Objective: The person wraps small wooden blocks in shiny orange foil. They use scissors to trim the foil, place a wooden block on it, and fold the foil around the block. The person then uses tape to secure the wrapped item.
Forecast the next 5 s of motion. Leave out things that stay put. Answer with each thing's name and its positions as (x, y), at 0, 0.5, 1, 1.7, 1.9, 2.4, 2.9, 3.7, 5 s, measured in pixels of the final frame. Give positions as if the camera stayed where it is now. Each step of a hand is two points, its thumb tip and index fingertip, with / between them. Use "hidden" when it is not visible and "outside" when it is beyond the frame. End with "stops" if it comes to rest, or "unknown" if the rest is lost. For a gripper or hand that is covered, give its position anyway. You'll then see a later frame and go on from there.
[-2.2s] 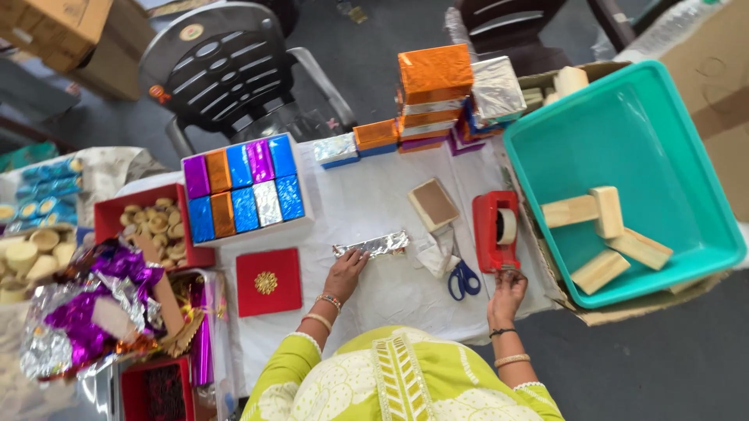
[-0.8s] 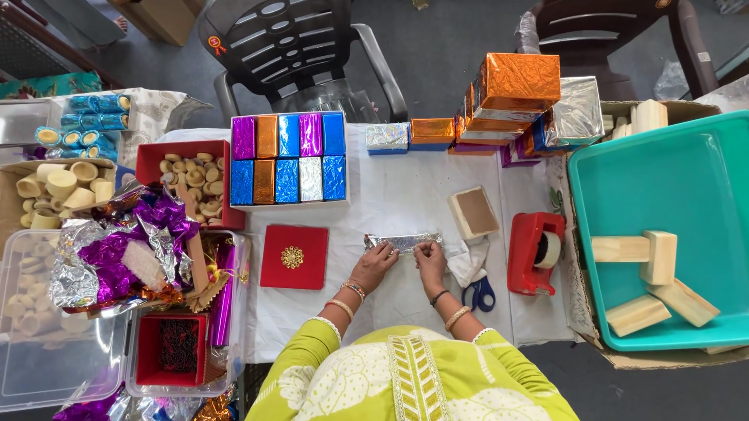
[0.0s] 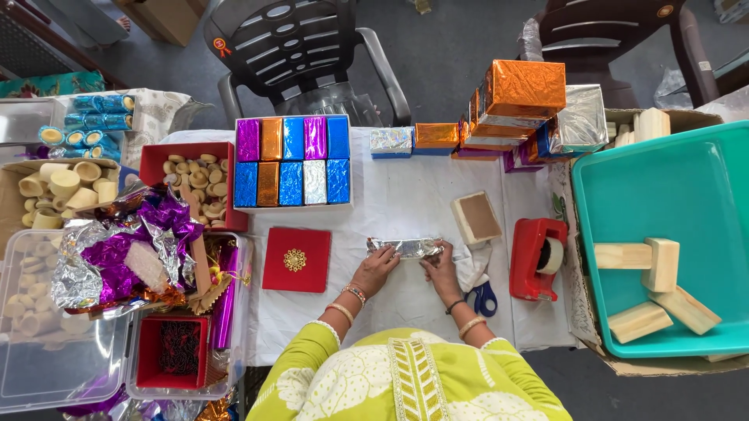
left hand: (387, 265)/(398, 254) (380, 250)/(386, 242) (375, 250)/(379, 239) (387, 254)/(378, 242) (388, 251)/(378, 242) (389, 245)/(382, 241) (390, 248)/(383, 242) stops
right hand: (420, 260)/(434, 245) (429, 264)/(432, 258) (409, 265)/(393, 249) (411, 272)/(395, 255) (433, 275)/(427, 257) (546, 280)/(555, 274) (545, 281)/(550, 280) (545, 288)/(557, 288) (544, 298)/(546, 298)

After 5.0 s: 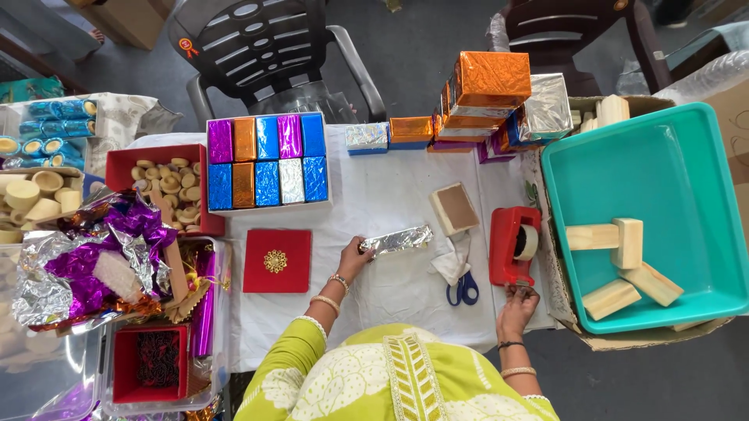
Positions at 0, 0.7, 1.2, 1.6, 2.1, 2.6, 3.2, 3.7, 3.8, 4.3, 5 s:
left hand: (375, 250)/(368, 244) (375, 249)/(369, 243) (375, 253)/(368, 246) (374, 253)/(368, 246) (374, 253)/(368, 246) (376, 254)/(370, 241) (389, 246)/(386, 234) (385, 234)/(380, 221) (385, 233)/(380, 221) (385, 231)/(384, 220) (388, 228)/(385, 222)
right hand: (523, 286)/(524, 286) (486, 292)/(491, 291) (401, 255)/(403, 253) (385, 251)/(387, 251) (386, 252)/(399, 244) (411, 259)/(419, 258) (397, 248)/(405, 236) (394, 238)/(400, 216) (394, 239)/(400, 217) (401, 228)/(402, 222) (396, 225)/(401, 214)

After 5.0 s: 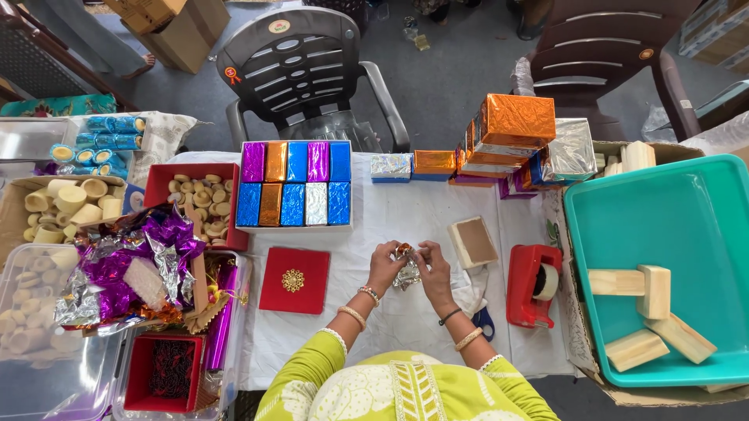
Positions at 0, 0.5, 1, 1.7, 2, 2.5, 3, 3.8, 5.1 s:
left hand: (407, 256)/(404, 250) (403, 249)/(404, 244) (400, 261)/(393, 255) (403, 266)/(409, 255) (401, 272)/(409, 257) (400, 273)/(406, 260) (401, 276)/(410, 262) (404, 268)/(403, 252) (401, 277)/(411, 265)
right hand: (415, 255)/(420, 244) (417, 259)/(418, 243) (414, 260)/(413, 245) (416, 260)/(418, 242) (420, 257)/(421, 241) (414, 255)/(409, 249) (414, 267)/(412, 260) (417, 266)/(412, 251) (416, 261)/(408, 253)

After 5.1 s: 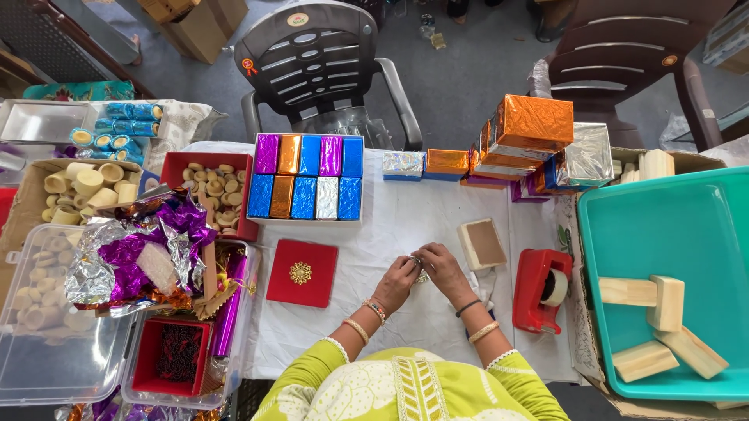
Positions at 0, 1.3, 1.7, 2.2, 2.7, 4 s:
left hand: (410, 276)/(420, 265) (409, 278)/(419, 270) (409, 278)/(417, 269) (410, 278)/(418, 265) (409, 275)/(417, 262) (413, 264)/(413, 248)

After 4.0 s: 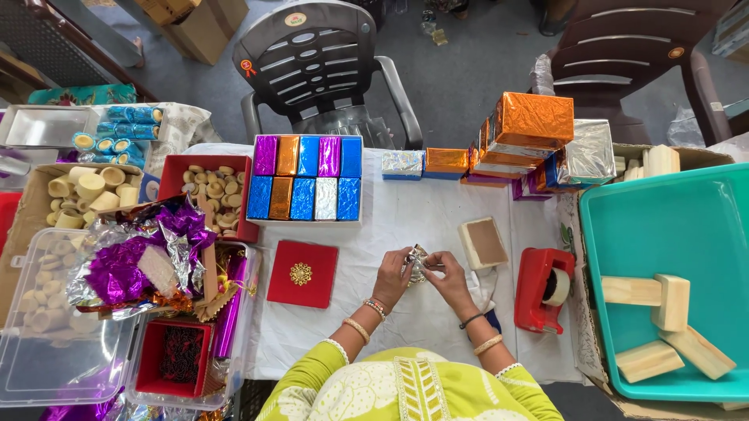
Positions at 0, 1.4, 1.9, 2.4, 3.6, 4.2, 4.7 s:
left hand: (411, 264)/(411, 248) (414, 259)/(421, 253) (410, 258)/(404, 240) (407, 253)/(402, 255) (410, 274)/(418, 260) (407, 282)/(416, 266) (408, 277)/(412, 259)
right hand: (424, 269)/(429, 258) (426, 266)/(427, 260) (423, 267)/(416, 256) (425, 267)/(416, 256) (427, 259)/(421, 246) (422, 264)/(418, 259) (425, 275)/(417, 265)

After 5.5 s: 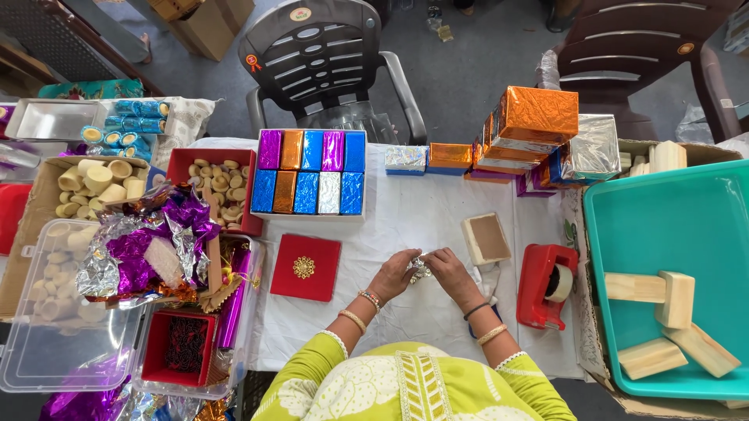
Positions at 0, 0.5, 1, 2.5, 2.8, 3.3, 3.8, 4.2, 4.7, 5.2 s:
right hand: (427, 266)/(422, 257) (425, 270)/(424, 261) (433, 281)/(425, 264) (560, 312)/(562, 307) (553, 305)/(555, 308) (558, 313)/(561, 313) (549, 316)/(551, 318) (555, 321)/(556, 323) (464, 311)/(467, 310) (429, 255)/(429, 255)

